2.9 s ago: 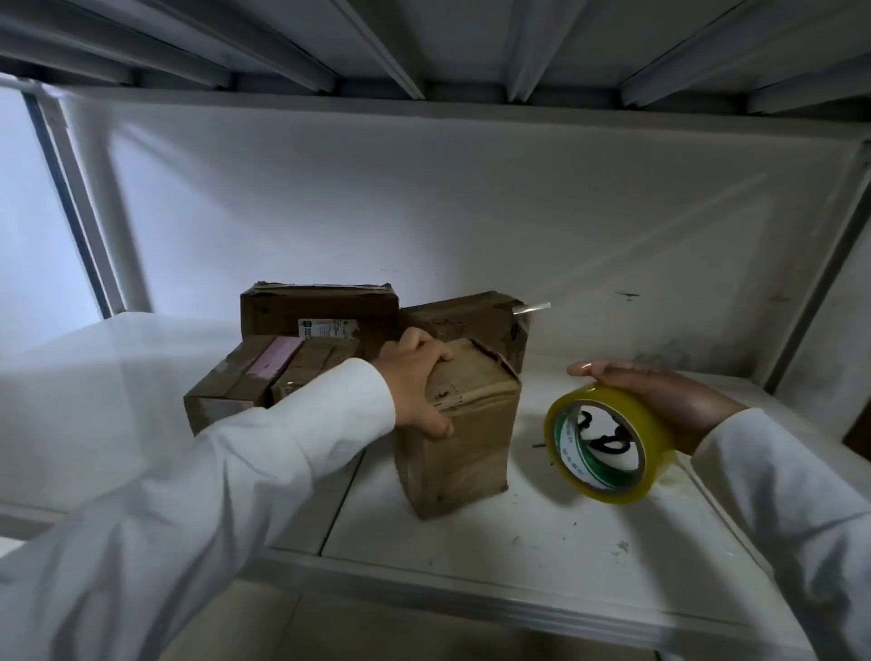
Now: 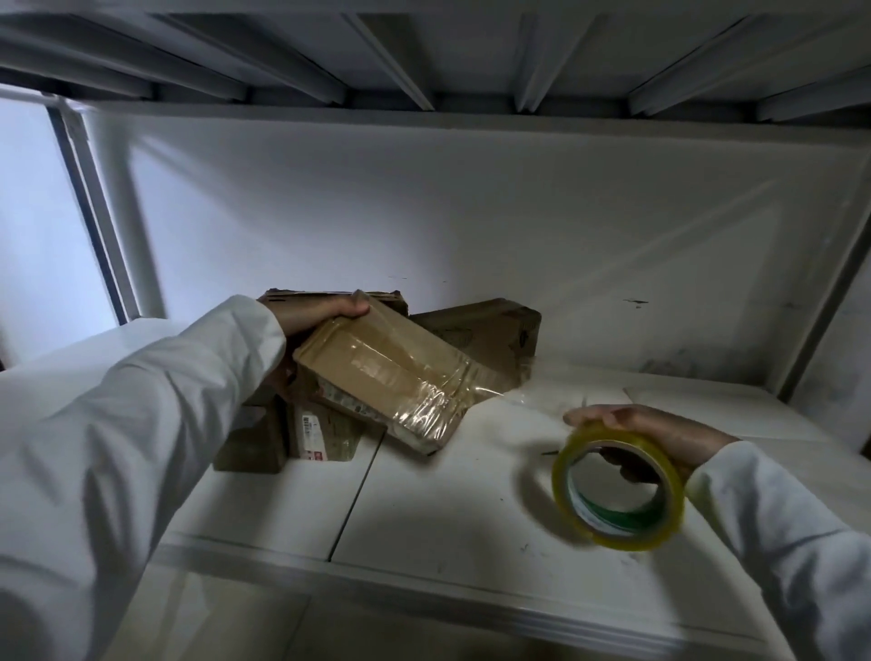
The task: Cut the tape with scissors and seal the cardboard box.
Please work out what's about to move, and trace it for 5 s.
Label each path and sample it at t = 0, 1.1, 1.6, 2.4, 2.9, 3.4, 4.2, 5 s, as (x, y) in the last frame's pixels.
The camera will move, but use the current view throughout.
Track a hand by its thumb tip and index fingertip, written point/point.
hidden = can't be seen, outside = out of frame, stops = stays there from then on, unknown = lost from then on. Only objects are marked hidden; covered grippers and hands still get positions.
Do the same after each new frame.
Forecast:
taped cardboard box with white label: hidden (483, 451) (483, 451) (483, 451) (483, 451) (460, 439) (486, 462) (486, 462)
yellow tape roll: hidden (678, 496) (741, 499) (666, 507) (661, 453) (718, 482) (688, 475) (583, 421)

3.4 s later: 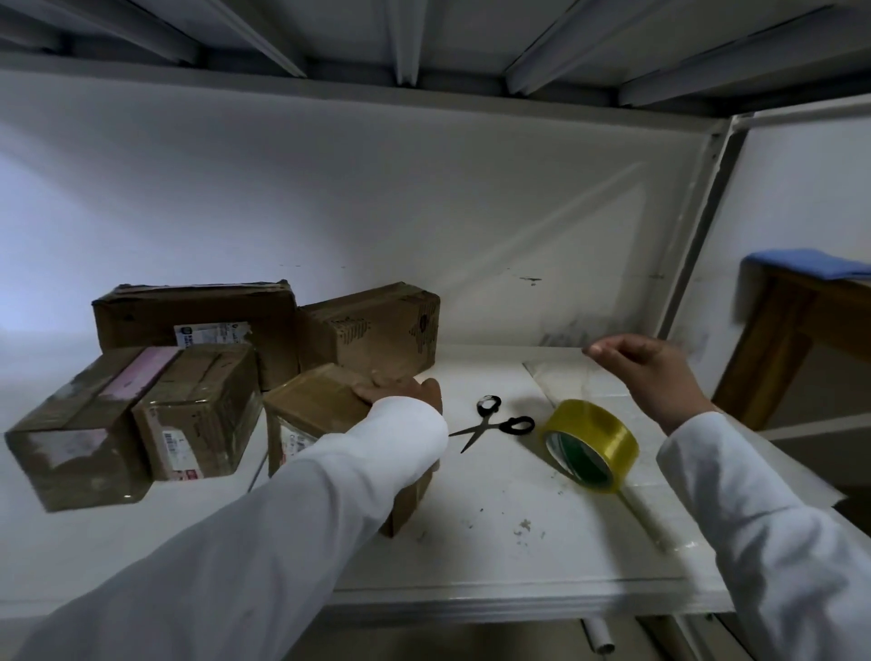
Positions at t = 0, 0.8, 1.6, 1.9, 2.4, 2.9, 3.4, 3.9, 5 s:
taped cardboard box with white label: (347, 436) (371, 458) (371, 458) (371, 458) (349, 453) (333, 406) (343, 433) (340, 431) (344, 443)
yellow tape roll: (591, 444) (564, 442) (466, 403) (452, 421) (499, 435) (517, 413) (477, 418) (435, 441) (423, 452)
left hand: (426, 454)/(416, 380) (471, 377)/(450, 338) (473, 284)/(498, 299) (458, 301)/(478, 309) (334, 373)/(299, 389) (357, 335)/(330, 331) (403, 284)/(401, 339) (357, 327)/(352, 341) (412, 368)/(357, 328)
right hand: (590, 348)/(584, 345) (542, 355)/(540, 359) (478, 353)/(469, 349) (455, 358)/(458, 368) (489, 371)/(492, 378) (511, 346)/(511, 359) (469, 340)/(463, 361) (397, 360)/(400, 377) (389, 376)/(390, 395)

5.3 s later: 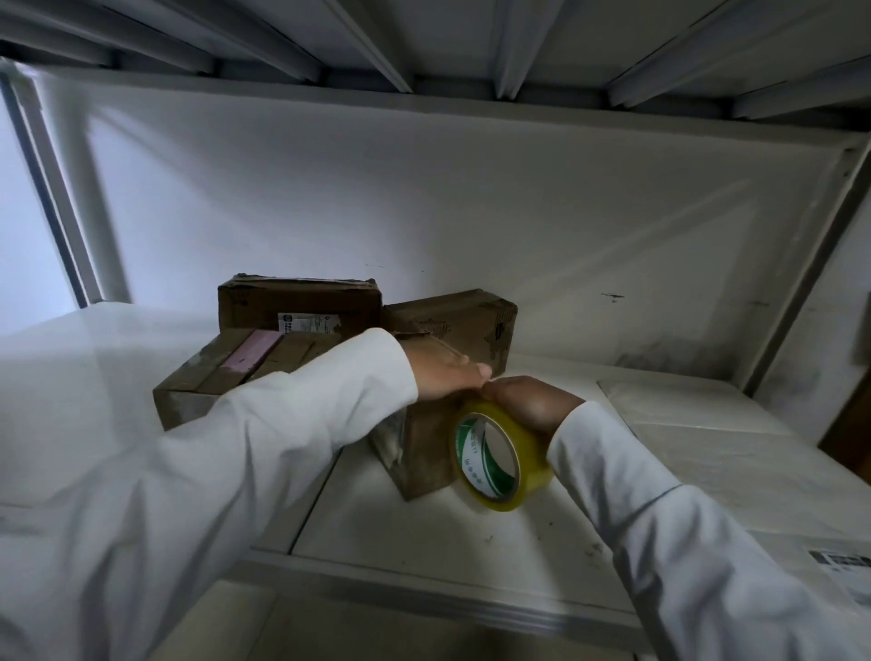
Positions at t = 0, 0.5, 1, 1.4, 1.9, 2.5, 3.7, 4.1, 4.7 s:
taped cardboard box with white label: (422, 433) (421, 435) (421, 428) (457, 434) (453, 467) (462, 474) (474, 467) (476, 464) (490, 470)
yellow tape roll: (499, 454) (500, 458) (496, 454) (487, 348) (459, 353) (513, 395) (589, 449) (590, 549) (638, 540)
left hand: (481, 369)/(461, 372) (486, 391)/(481, 358) (450, 408)/(455, 346) (438, 359)/(434, 373) (430, 384)/(416, 375) (462, 408)/(425, 360) (482, 362)/(444, 370) (474, 360)/(445, 376) (526, 395)/(509, 405)
right hand: (474, 378)/(467, 390) (469, 382)/(467, 398) (477, 420)/(477, 438) (506, 309)/(476, 336) (466, 314)/(447, 344) (469, 330)/(487, 369) (524, 384)/(549, 415) (536, 468)/(565, 500) (569, 456)/(598, 499)

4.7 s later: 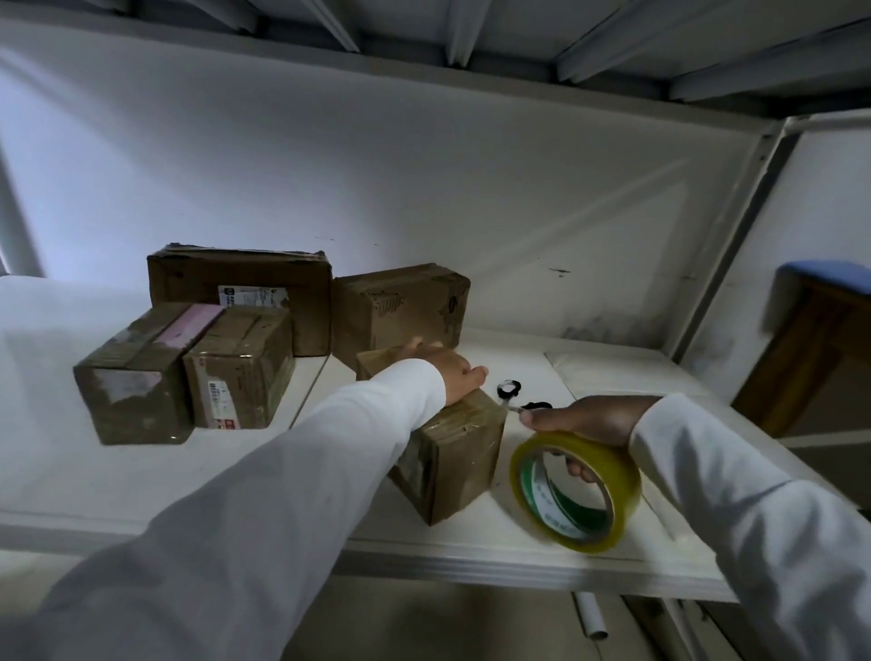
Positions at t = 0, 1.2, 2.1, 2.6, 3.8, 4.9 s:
taped cardboard box with white label: (442, 436) (442, 444) (403, 390) (408, 391) (383, 387) (379, 404)
yellow tape roll: (574, 489) (542, 510) (475, 331) (482, 319) (500, 373) (466, 416)
plain brown cardboard box: (401, 308) (401, 308) (401, 308) (401, 308) (401, 308) (410, 286)
left hand: (477, 363)/(461, 374) (507, 394)/(479, 405) (373, 319)/(367, 343) (443, 302)/(451, 314) (395, 298)/(356, 308) (453, 350)/(395, 289)
right hand: (514, 417)/(541, 455) (496, 446)/(520, 481) (468, 274)/(439, 304) (482, 266)/(460, 291) (458, 329)/(479, 352) (422, 373)/(442, 397)

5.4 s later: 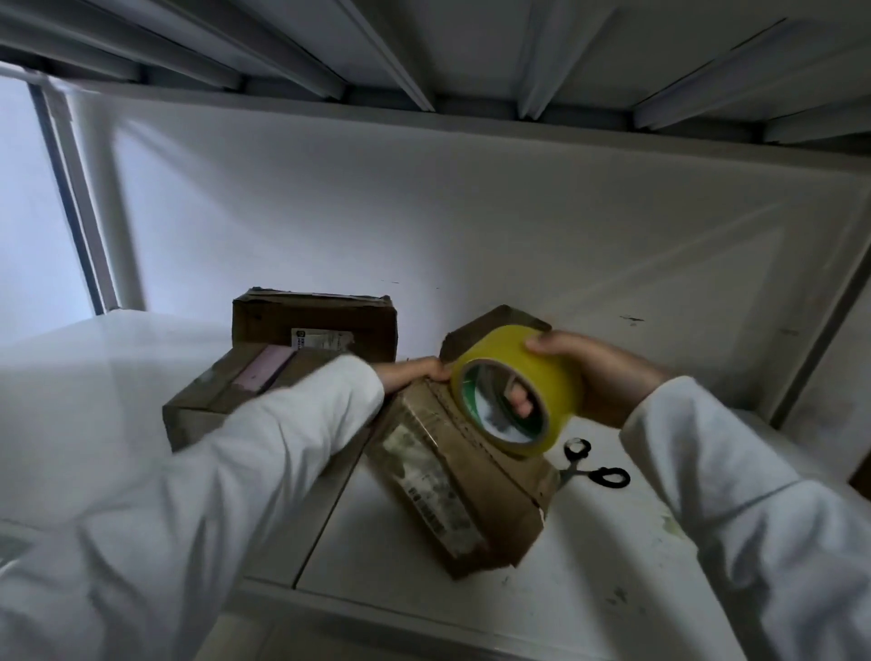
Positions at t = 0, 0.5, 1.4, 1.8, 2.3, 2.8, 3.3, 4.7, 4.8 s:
taped cardboard box with white label: (463, 477) (449, 487) (444, 477) (451, 497) (440, 487) (452, 455) (434, 458) (428, 465) (427, 463)
yellow tape roll: (513, 390) (449, 374) (555, 530) (552, 534) (554, 525) (497, 346) (463, 343) (510, 483) (509, 483)
left hand: (458, 372)/(445, 399) (424, 386)/(409, 403) (428, 384)/(396, 389) (516, 417)/(499, 421) (518, 371)/(510, 387) (450, 274)/(453, 311) (464, 436)/(427, 337) (503, 379)/(492, 401) (504, 389)/(488, 414)
right hand: (514, 336)/(504, 384) (452, 333)/(443, 375) (501, 454)/(526, 478) (509, 452)/(529, 471) (510, 466)/(522, 483) (499, 298)/(488, 314) (456, 290)/(444, 323) (464, 423)/(481, 437) (467, 422)/(481, 440)

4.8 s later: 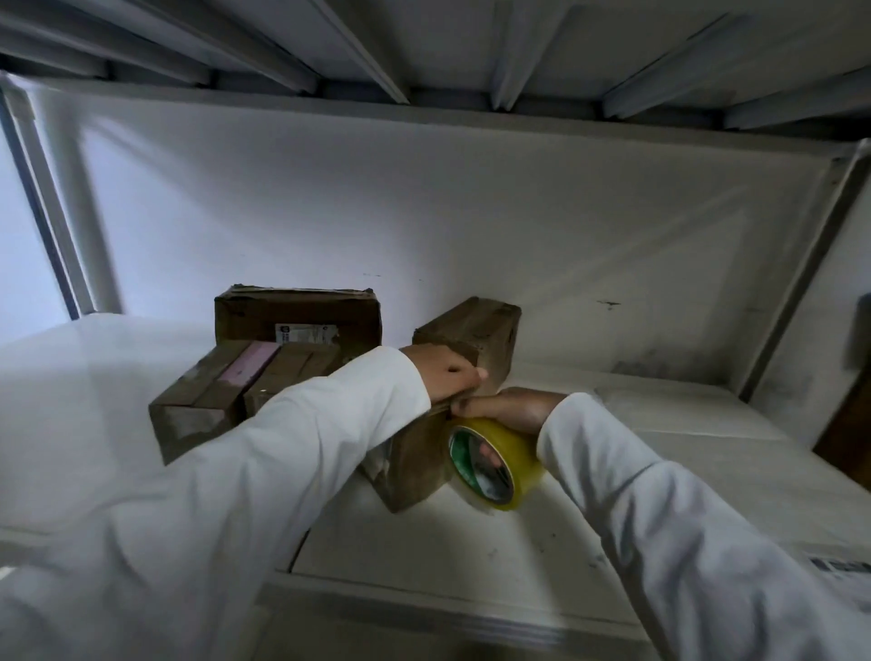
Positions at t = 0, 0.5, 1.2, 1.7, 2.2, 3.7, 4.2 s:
taped cardboard box with white label: (415, 447) (416, 446) (426, 467) (422, 477) (421, 470) (447, 477) (449, 478)
yellow tape roll: (494, 461) (493, 454) (432, 358) (409, 364) (559, 462) (572, 489) (553, 487)
black-handled scissors: (534, 446) (534, 446) (534, 446) (534, 446) (534, 446) hidden (568, 428)
left hand: (487, 372)/(472, 397) (477, 394)/(427, 336) (396, 366)/(389, 379) (385, 379)/(382, 387) (387, 381)/(377, 380) (509, 401)/(466, 428) (484, 382)/(459, 419)
right hand: (452, 405)/(467, 422) (472, 435)/(468, 445) (460, 314)/(443, 332) (419, 301)/(412, 337) (512, 387)/(534, 416) (537, 411)/(543, 432) (559, 442)/(563, 444)

